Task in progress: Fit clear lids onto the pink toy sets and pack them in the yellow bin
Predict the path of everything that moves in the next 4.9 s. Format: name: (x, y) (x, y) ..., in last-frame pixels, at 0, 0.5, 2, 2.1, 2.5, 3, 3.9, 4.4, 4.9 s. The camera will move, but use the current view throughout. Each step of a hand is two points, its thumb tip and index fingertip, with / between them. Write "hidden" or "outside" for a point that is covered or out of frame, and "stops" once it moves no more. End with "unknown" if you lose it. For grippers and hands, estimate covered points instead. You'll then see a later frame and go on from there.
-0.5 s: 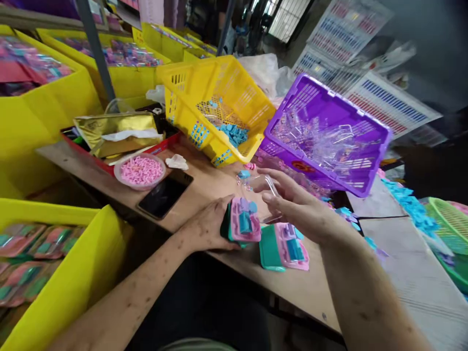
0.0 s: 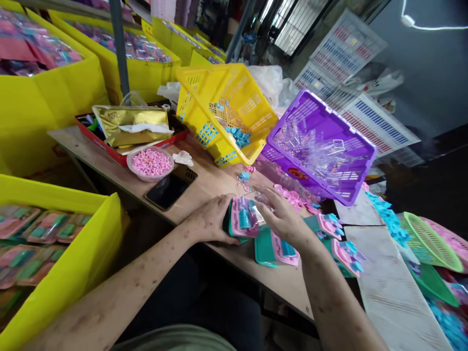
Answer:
pink and teal toy set: (243, 218) (245, 217) (246, 218) (246, 218) (237, 218) (220, 199) stops
clear plastic lid: (255, 213) (250, 201) (232, 207) (233, 206) (237, 211) (225, 191) stops
clear plastic lid: hidden hidden hidden hidden hidden hidden hidden (335, 161) (295, 229)
left hand: (239, 245)/(241, 200) (238, 244)/(239, 200) (243, 241)/(240, 196) (243, 241)/(240, 197) (234, 236)/(237, 197) (254, 294)/(259, 232) (261, 262)/(269, 222) (267, 265)/(272, 225) (272, 267)/(274, 219)
right hand: (257, 199)/(250, 186) (255, 191)/(245, 182) (242, 202)/(224, 189) (242, 201)/(226, 190) (240, 197)/(232, 184) (313, 209)/(306, 209) (310, 151)/(320, 136) (338, 155)/(329, 142) (284, 222)/(280, 205)

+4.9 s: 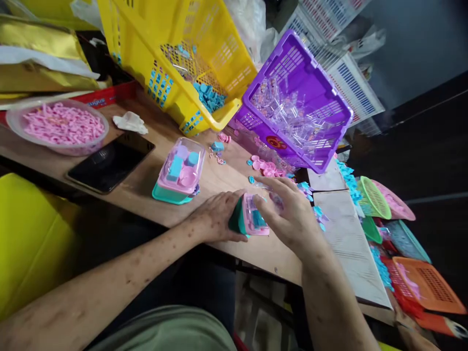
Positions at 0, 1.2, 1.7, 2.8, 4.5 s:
pink and teal toy set: (250, 215) (248, 217) hidden (258, 222) (215, 176)
clear plastic lid: (268, 202) (258, 209) (260, 214) (252, 214) (220, 167)
right hand: (257, 195)/(253, 177) (259, 207)/(250, 189) (260, 205)/(250, 190) (250, 208)/(246, 193) unknown

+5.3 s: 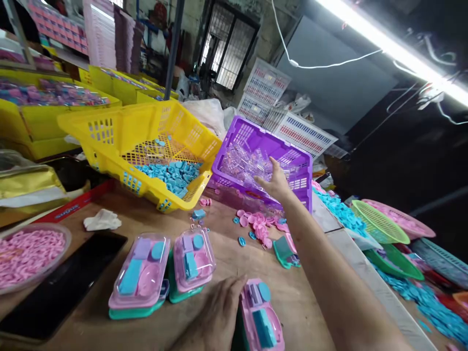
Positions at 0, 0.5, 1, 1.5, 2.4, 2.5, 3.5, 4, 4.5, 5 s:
pink and teal toy set: (260, 316) (261, 314) (260, 319) (262, 330) (259, 327) (259, 326) (259, 332) (247, 290) (209, 263) (212, 259)
pink and teal toy set: (286, 251) (286, 251) (286, 251) (286, 251) (286, 251) (286, 251) (286, 251) (286, 251) (286, 251) (284, 291)
clear plastic lid: hidden (277, 176) (283, 297) (281, 314) (268, 334) (267, 333) (264, 334) (256, 285) (213, 252) (215, 250)
left hand: outside/(245, 279) (243, 336)/(248, 280) outside/(251, 281) outside/(254, 284) outside/(256, 294) outside/(254, 296) outside/(250, 284) outside/(243, 333) outside/(218, 334) outside/(245, 293)
right hand: (255, 179)/(266, 161) (278, 160)/(276, 164) (273, 272)/(267, 266) (267, 305)/(264, 277) (258, 322)/(249, 287) (257, 323)/(248, 288) (260, 333)/(264, 284) (248, 285)/(252, 248) (215, 235)/(220, 214) (289, 313)/(288, 255)

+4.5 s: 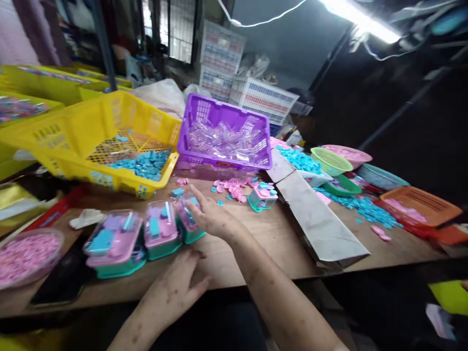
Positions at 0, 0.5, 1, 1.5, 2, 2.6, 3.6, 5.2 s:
pink and teal toy set: (263, 196) (254, 224) (244, 245) (241, 238) (241, 239) (241, 238) (232, 242) (239, 247)
clear plastic lid: hidden hidden (258, 157) (243, 219) (247, 231) (243, 231) (240, 233) (239, 235)
left hand: (207, 276)/(207, 260) (230, 277)/(224, 232) (241, 268)/(230, 220) (246, 264)/(232, 217) (249, 267)/(230, 218) (251, 269)/(226, 214) unknown
right hand: (190, 198)/(193, 183) (258, 236)/(254, 200) (249, 139)/(253, 148) (233, 203)/(234, 204) (240, 230)/(238, 205) (234, 237)/(227, 216) (228, 233)/(224, 218) (251, 219)/(245, 211)

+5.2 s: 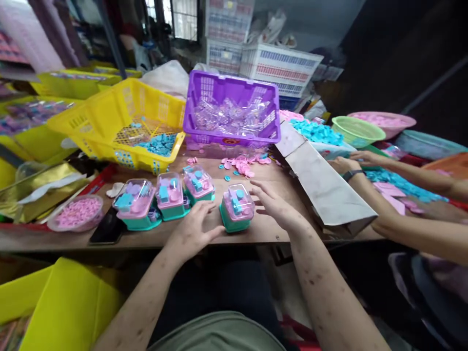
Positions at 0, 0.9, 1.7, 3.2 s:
pink and teal toy set: (237, 209) (232, 216) (231, 212) (222, 207)
clear plastic lid: (238, 201) (227, 206) (225, 204) (221, 203)
left hand: (221, 225)/(218, 205) (240, 208)/(230, 200) (235, 219)/(223, 196) (216, 216)/(222, 191)
right hand: (249, 185)/(246, 181) (245, 199)/(233, 206) (233, 194)/(232, 206) (224, 197)/(233, 208)

